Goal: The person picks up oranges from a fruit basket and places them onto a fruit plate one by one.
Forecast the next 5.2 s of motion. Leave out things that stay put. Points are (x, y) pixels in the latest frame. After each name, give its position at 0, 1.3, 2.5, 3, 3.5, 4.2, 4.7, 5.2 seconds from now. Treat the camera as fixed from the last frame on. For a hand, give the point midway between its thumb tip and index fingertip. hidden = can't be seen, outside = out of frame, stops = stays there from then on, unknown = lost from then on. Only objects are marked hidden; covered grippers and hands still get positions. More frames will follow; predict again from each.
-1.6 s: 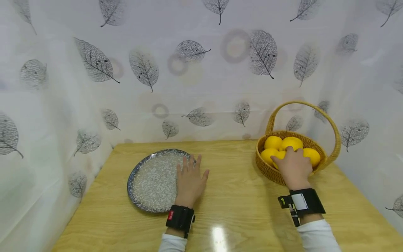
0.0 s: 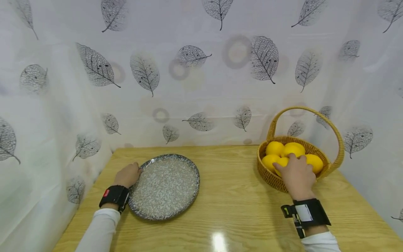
round speckled gray plate: (164, 187) (170, 191) (204, 204) (209, 206) (213, 208) stops
yellow oval orange: (290, 167) (290, 167) (290, 166) (289, 166) (288, 166) (288, 166) (274, 160) (246, 152)
left hand: (138, 172) (144, 174) (174, 182) (179, 184) (181, 187) (182, 187) stops
right hand: (282, 162) (282, 162) (280, 161) (280, 161) (280, 162) (280, 161) (269, 155) (239, 149)

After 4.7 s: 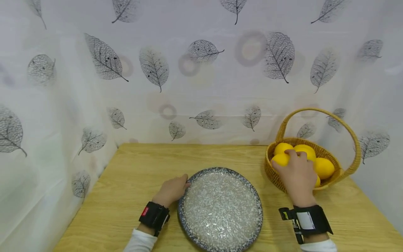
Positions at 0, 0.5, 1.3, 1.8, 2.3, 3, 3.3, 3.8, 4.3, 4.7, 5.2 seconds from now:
yellow oval orange: (285, 163) (257, 154) (214, 168) (210, 172) stops
right hand: (280, 158) (250, 150) (208, 167) (203, 171) (204, 171) (204, 171) (205, 171) (216, 160) (260, 144) (296, 142) (306, 150)

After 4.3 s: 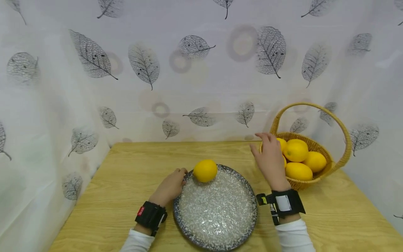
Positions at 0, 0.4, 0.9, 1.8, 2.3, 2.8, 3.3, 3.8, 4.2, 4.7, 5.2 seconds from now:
yellow oval orange: (296, 150) (296, 150) (296, 150) (296, 150) (296, 150) (296, 150) (298, 149) (300, 147) (297, 144) (291, 144) (282, 146)
right hand: (253, 140) (288, 137) (299, 145) (294, 147) (296, 147) (295, 148) (298, 146) (301, 142) (296, 138) (288, 139) (281, 141)

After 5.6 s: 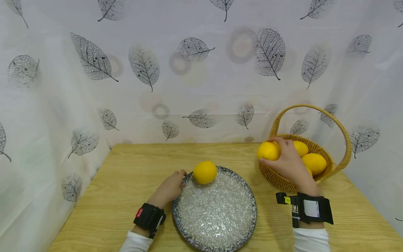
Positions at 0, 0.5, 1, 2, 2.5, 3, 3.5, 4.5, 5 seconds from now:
yellow oval orange: (270, 152) (250, 159) (234, 168) (226, 175) stops
right hand: (265, 150) (244, 158) (230, 169) (223, 177) (223, 175) (223, 174) (223, 174) (223, 165) (245, 151)

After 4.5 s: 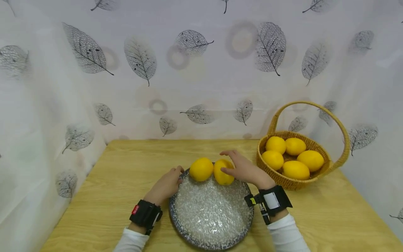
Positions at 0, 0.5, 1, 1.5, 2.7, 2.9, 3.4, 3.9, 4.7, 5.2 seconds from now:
yellow oval orange: (310, 160) (310, 160) (310, 160) (310, 160) (309, 161) (308, 161) (308, 161) (307, 159) (292, 150) (250, 156)
right hand: (221, 162) (243, 148) (270, 140) (296, 143) (304, 163) (304, 163) (304, 164) (302, 157) (286, 148) (247, 154)

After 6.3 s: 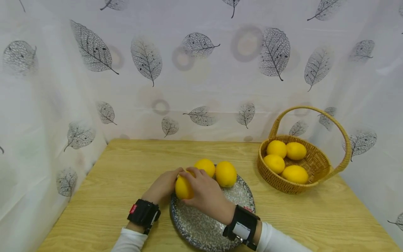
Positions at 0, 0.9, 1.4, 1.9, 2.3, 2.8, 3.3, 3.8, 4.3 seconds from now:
right hand: (181, 187) (181, 189) (180, 189) (179, 190) (179, 190) (179, 190) (180, 189) (198, 175) (247, 145)

